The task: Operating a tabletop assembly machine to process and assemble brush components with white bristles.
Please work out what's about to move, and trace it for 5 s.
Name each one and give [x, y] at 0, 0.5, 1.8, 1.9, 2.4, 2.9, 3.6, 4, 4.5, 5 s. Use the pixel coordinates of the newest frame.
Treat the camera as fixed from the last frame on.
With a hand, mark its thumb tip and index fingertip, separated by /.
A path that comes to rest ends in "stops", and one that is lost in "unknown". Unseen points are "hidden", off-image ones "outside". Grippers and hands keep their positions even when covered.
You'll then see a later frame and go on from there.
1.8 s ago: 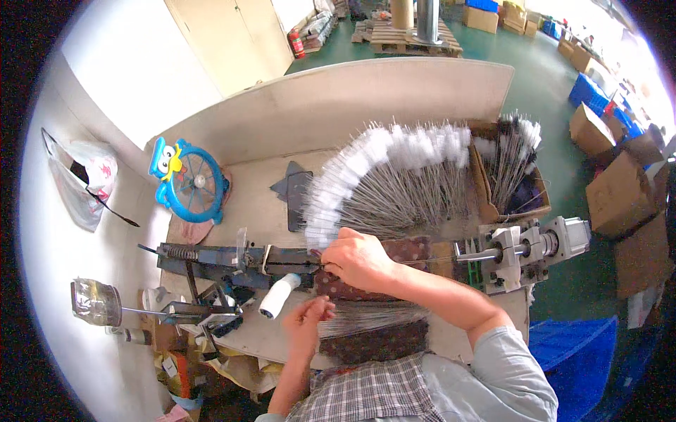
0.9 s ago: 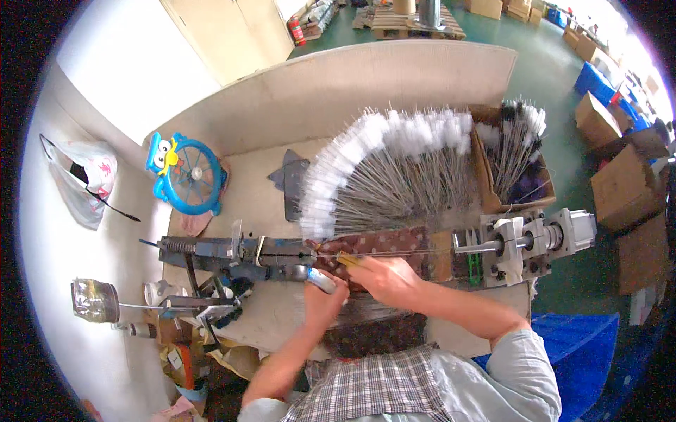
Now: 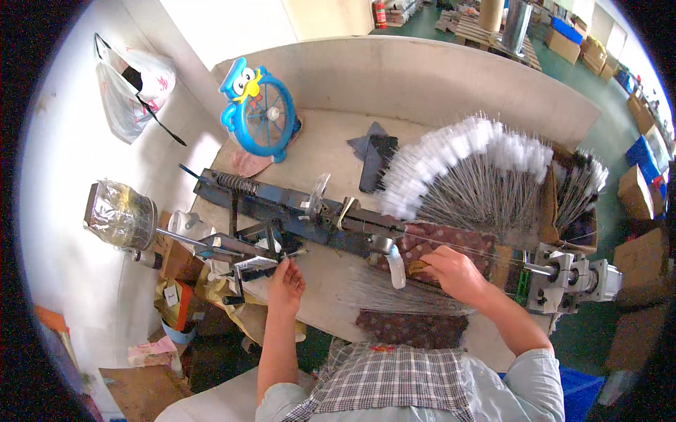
small yellow grooved block: [418, 266] [452, 243] [426, 241] [425, 244] hidden hidden hidden hidden hidden [425, 247]
tuft of white bristles: [285, 256] [385, 269] [415, 236] [416, 237] [418, 235] [415, 238] [418, 235] stops
left hand: [283, 262]/[290, 263] [379, 277]/[383, 276] [410, 241]/[418, 249] [408, 238]/[424, 248] [406, 244]/[408, 241] [412, 245]/[413, 241] [416, 245]/[417, 240] [414, 245]/[415, 240] [416, 242]/[419, 237] [387, 240]/[410, 234]
right hand: [429, 272]/[424, 260] [465, 249]/[462, 236] [429, 237]/[429, 230] [428, 239]/[428, 234] [427, 251]/[429, 234] [430, 253]/[428, 236] [432, 252]/[432, 236] [431, 253]/[431, 238] [429, 250]/[430, 238] [445, 254]/[446, 244]

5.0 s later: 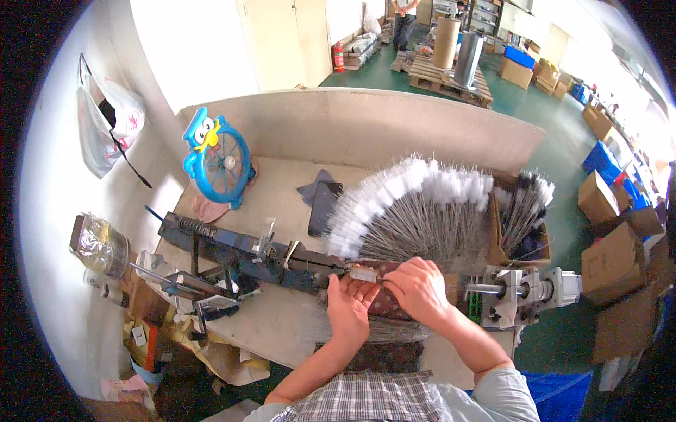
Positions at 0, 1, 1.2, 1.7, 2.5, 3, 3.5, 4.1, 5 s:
white crank handle: hidden [355, 304] [355, 304] [357, 305] [349, 300] [321, 297] [296, 293] [347, 300] [347, 300]
wire brush stem: hidden hidden hidden hidden [448, 219] [399, 274] [414, 280] [429, 281] [409, 276]
tuft of white bristles: [363, 273] [374, 275] [374, 275] [374, 275] [382, 286] hidden hidden hidden hidden
black metal feeder lever: [202, 323] [188, 316] [196, 321] [204, 320] stops
left hand: [334, 276]/[355, 270] [180, 319]/[189, 322] [186, 322]/[197, 322] [356, 295]/[360, 297] [442, 287]/[440, 279] [400, 248]/[404, 238] [302, 294]/[321, 306] [349, 294]/[347, 300] [243, 298]/[249, 299]
right hand: [389, 285]/[389, 276] [393, 333]/[395, 327] [412, 328]/[413, 325] [424, 330]/[416, 321] [473, 271]/[473, 261] [434, 288]/[432, 281] [347, 273]/[353, 271] [360, 270]/[363, 269] [372, 295]/[368, 286]

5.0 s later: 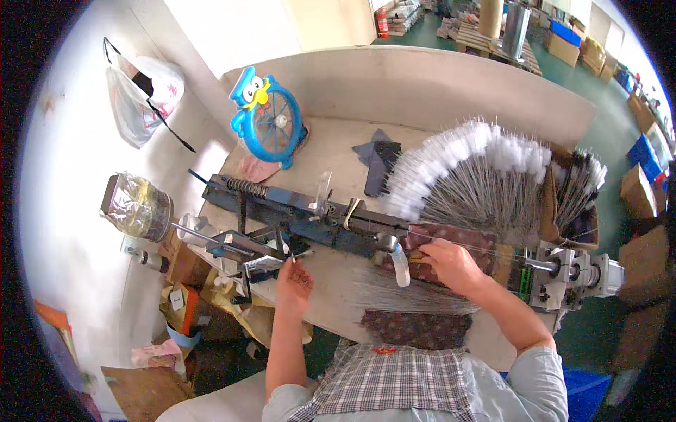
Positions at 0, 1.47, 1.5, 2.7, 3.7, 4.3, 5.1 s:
small yellow grooved block: [418, 258] [421, 230] [422, 231] hidden hidden hidden [419, 247]
tuft of white bristles: [293, 257] [423, 235] [422, 237] [420, 234] [419, 235] [420, 234] [434, 238]
left hand: [290, 261]/[296, 262] [417, 240]/[420, 247] [417, 241]/[421, 248] [416, 241]/[415, 236] [413, 239]/[411, 241] [418, 241]/[416, 239] [385, 242]/[413, 236]
right hand: [426, 262]/[422, 252] [434, 235]/[435, 230] [433, 238]/[433, 230] [432, 250]/[430, 234] [432, 250]/[431, 235] [432, 250]/[433, 235] [456, 260]/[455, 252]

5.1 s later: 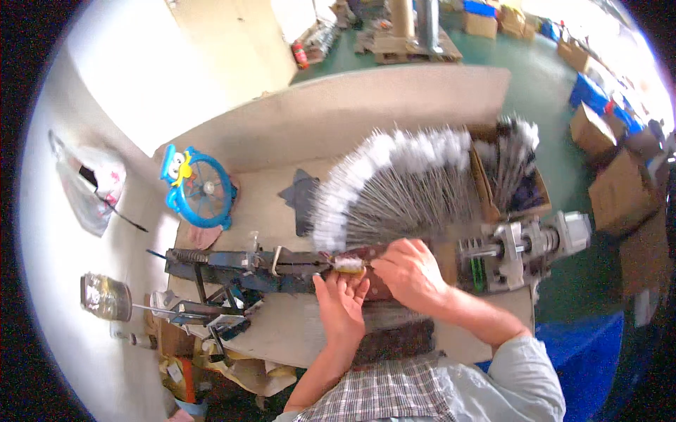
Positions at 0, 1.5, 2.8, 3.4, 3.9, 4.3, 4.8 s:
white crank handle: hidden [360, 294] [321, 297] [342, 294] [340, 293] [335, 291] [335, 291]
small yellow grooved block: [352, 271] [356, 275] [356, 275] [356, 275] [356, 275] [360, 279] [370, 290]
wire brush stem: hidden hidden [383, 264] [411, 259] [362, 263] [399, 257] [399, 257]
left hand: [314, 277]/[344, 263] [355, 280]/[367, 282] [374, 297]/[376, 286] [321, 289]/[340, 296] [352, 289]/[350, 285] [317, 293]/[311, 295] [252, 310]/[261, 310]
right hand: [386, 276]/[382, 269] [452, 306]/[444, 294] [410, 266]/[412, 260] [341, 264]/[341, 261] [383, 279]/[376, 274] [369, 280]/[364, 271] [375, 293]/[378, 284]

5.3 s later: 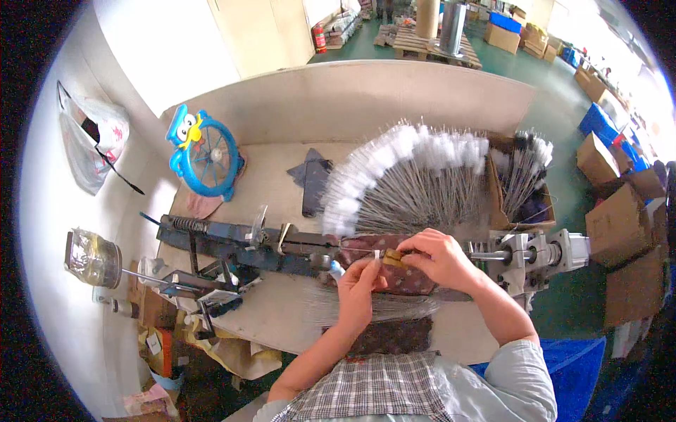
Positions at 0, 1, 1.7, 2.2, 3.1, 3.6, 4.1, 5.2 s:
small yellow grooved block: [395, 258] [363, 247] [369, 255] hidden hidden hidden hidden [365, 264]
tuft of white bristles: [377, 254] [359, 249] [353, 251] [351, 250] [353, 247] [358, 247] [362, 248] [370, 249]
black metal feeder lever: [206, 320] [206, 320] [206, 320] [206, 320] [206, 320] [206, 320] [206, 320] [192, 315]
left hand: [373, 263]/[380, 265] [355, 256]/[361, 261] [347, 256]/[355, 255] [362, 259]/[362, 254] [348, 253]/[357, 255] [352, 256]/[354, 254] [347, 253]/[357, 249] [186, 322]/[197, 322]
right hand: [407, 261]/[404, 248] [370, 248]/[371, 240] [364, 259]/[366, 239] [373, 265]/[371, 250] [370, 263]/[365, 248] [368, 260]/[368, 241] [374, 261]/[375, 245] [385, 304]/[386, 301]

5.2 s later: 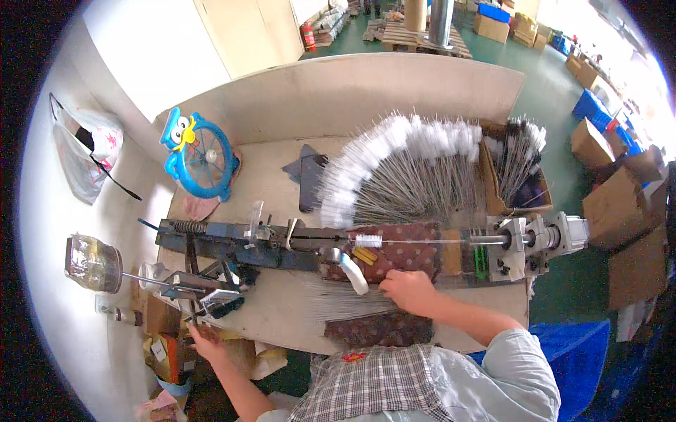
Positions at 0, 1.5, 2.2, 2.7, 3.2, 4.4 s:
white crank handle: hidden [318, 265] [318, 265] [318, 265] [295, 265] [342, 267]
wire brush stem: [412, 242] [448, 253] hidden hidden hidden hidden
wire brush stem: hidden hidden hidden [434, 219] [343, 246] [409, 244]
black metal feeder lever: [193, 316] [208, 319] stops
left hand: [188, 324]/[199, 323] [448, 268]/[443, 245] [388, 254]/[395, 244] [377, 289]/[380, 285] [306, 266]/[323, 271] [348, 281]/[337, 276]
right hand: [386, 294]/[387, 292] [463, 301]/[463, 298] [522, 292]/[520, 284] [463, 235]/[458, 227] [362, 249]/[362, 242] [364, 269]/[363, 257]

